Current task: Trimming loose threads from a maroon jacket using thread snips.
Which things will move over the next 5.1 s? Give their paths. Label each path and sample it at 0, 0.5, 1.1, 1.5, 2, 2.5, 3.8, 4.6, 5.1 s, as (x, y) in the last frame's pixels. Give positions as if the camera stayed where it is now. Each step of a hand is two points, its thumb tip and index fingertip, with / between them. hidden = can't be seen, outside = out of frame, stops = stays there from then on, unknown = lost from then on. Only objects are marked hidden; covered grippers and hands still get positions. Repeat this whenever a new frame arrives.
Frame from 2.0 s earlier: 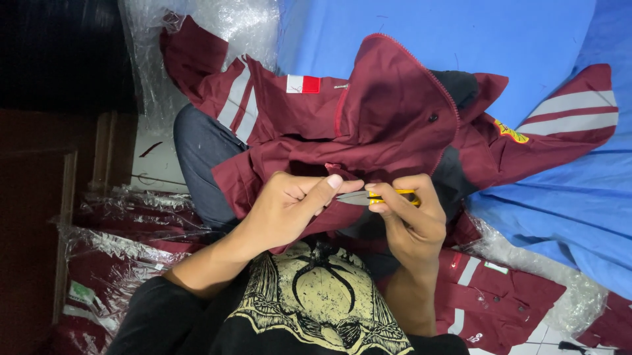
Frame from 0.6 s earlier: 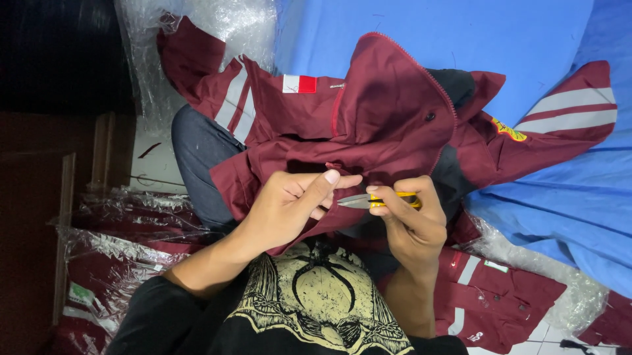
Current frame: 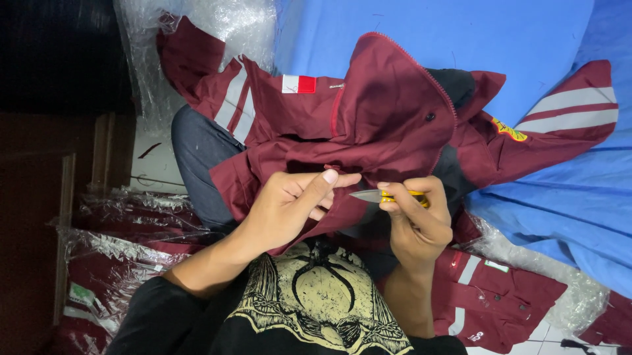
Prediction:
yellow thread snips: (387, 197) (380, 200) (373, 201) (373, 200) (390, 198) (389, 199) (390, 203) (405, 198) (418, 210)
left hand: (331, 176)/(350, 174) (330, 177)/(348, 175) (331, 178)/(349, 177) (328, 180)/(347, 179) (346, 211)/(359, 175) (347, 211)/(361, 177) (347, 204)/(352, 176) (345, 201)/(352, 172) (333, 169)/(327, 148)
right hand: (381, 197)/(381, 184) (376, 201)/(375, 187) (370, 202)/(368, 189) (370, 200)/(369, 189) (385, 199)/(386, 186) (383, 200)/(387, 185) (388, 200)/(391, 188) (400, 198)/(404, 184) (399, 209)/(402, 192)

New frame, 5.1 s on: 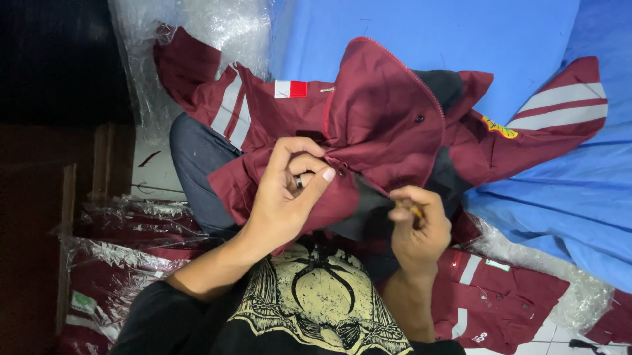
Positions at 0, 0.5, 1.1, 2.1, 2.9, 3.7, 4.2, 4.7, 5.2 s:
yellow thread snips: (412, 208) (418, 207) (526, 131) (443, 190) (423, 175) (421, 187) (422, 192) (437, 181) (432, 124)
maroon jacket with grey lining: (363, 149) (365, 153) (372, 156) (378, 146) (377, 146) (377, 143) (376, 144) (377, 143) (369, 140)
left hand: (326, 170)/(320, 150) (303, 161)/(292, 137) (332, 218)/(343, 186) (338, 200)/(350, 153) (340, 188)/(355, 177) (344, 182)/(354, 144) (333, 181)/(339, 143) (318, 202)/(343, 181) (320, 214)/(349, 179)
right hand: (393, 208)/(396, 191) (393, 200)/(399, 211) (512, 89)/(484, 124) (417, 163)/(417, 168) (405, 155)/(395, 185) (408, 169)/(398, 193) (413, 173)/(393, 191) (429, 158)/(408, 177) (418, 106)/(405, 124)

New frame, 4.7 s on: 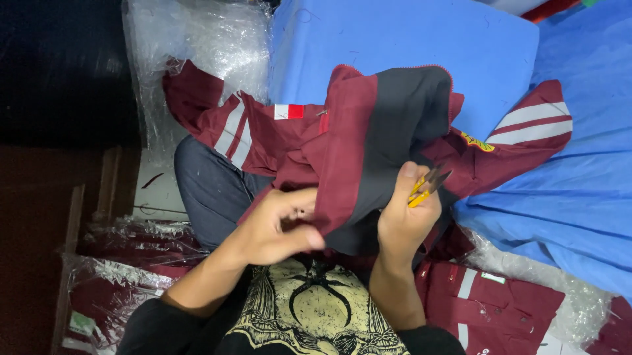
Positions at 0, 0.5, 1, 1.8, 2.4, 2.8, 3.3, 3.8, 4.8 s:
yellow thread snips: (425, 189) (417, 139) (440, 194) (439, 171) (422, 151) (412, 147) (452, 134) (452, 89) (454, 146)
left hand: (316, 209)/(339, 190) (318, 222)/(343, 189) (314, 200)/(340, 156) (331, 209)/(315, 131) (335, 173)/(331, 158) (304, 146)/(304, 141) (335, 199)/(344, 141) (329, 166)/(318, 159) (323, 165)/(328, 166)
right hand: (416, 169)/(398, 187) (404, 123)/(393, 140) (437, 170)/(405, 184) (426, 151)/(419, 167) (410, 133)/(404, 143) (400, 133)/(395, 144) (432, 121)/(431, 130) (436, 79)/(430, 95) (449, 128)/(422, 128)

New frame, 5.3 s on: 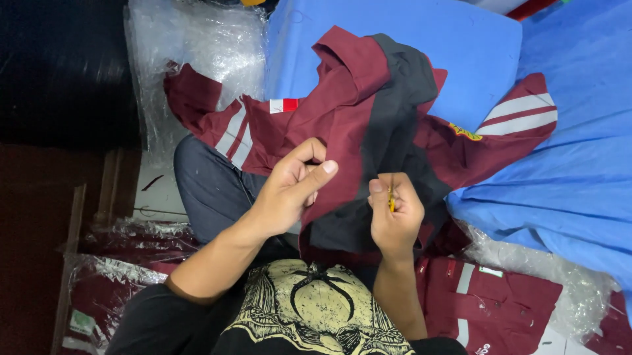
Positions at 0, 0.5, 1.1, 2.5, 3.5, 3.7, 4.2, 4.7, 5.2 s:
yellow thread snips: (391, 198) (437, 186) (391, 109) (410, 171) (414, 121) (399, 114) (390, 117) stops
maroon jacket with grey lining: (361, 144) (364, 133) (357, 136) (362, 131) (361, 123) (357, 125) stops
left hand: (329, 164)/(329, 167) (363, 236)/(355, 172) (321, 181)/(331, 142) (334, 139)/(340, 77) (324, 144)/(320, 114) (320, 151)/(329, 156) (334, 146)/(335, 143) (283, 135)/(296, 144) (316, 163)/(318, 169)
right hand: (377, 179)/(371, 189) (413, 160)/(402, 166) (377, 94)/(374, 114) (389, 148)/(390, 156) (385, 108)/(392, 116) (372, 107)/(371, 116) (363, 111)/(364, 118) (364, 115)/(366, 120) (367, 115)/(366, 121)

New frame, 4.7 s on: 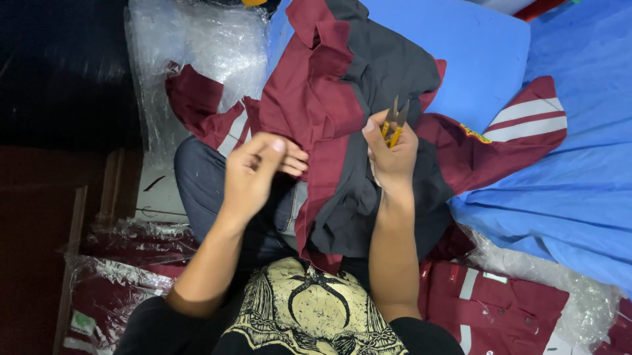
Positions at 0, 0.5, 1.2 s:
yellow thread snips: (394, 124) (396, 126) (392, 200)
left hand: (283, 141)/(296, 150) (316, 168)/(319, 174) (331, 148)/(327, 166)
right hand: (366, 119)/(368, 125) (369, 120)/(368, 126) (363, 185)/(369, 190)

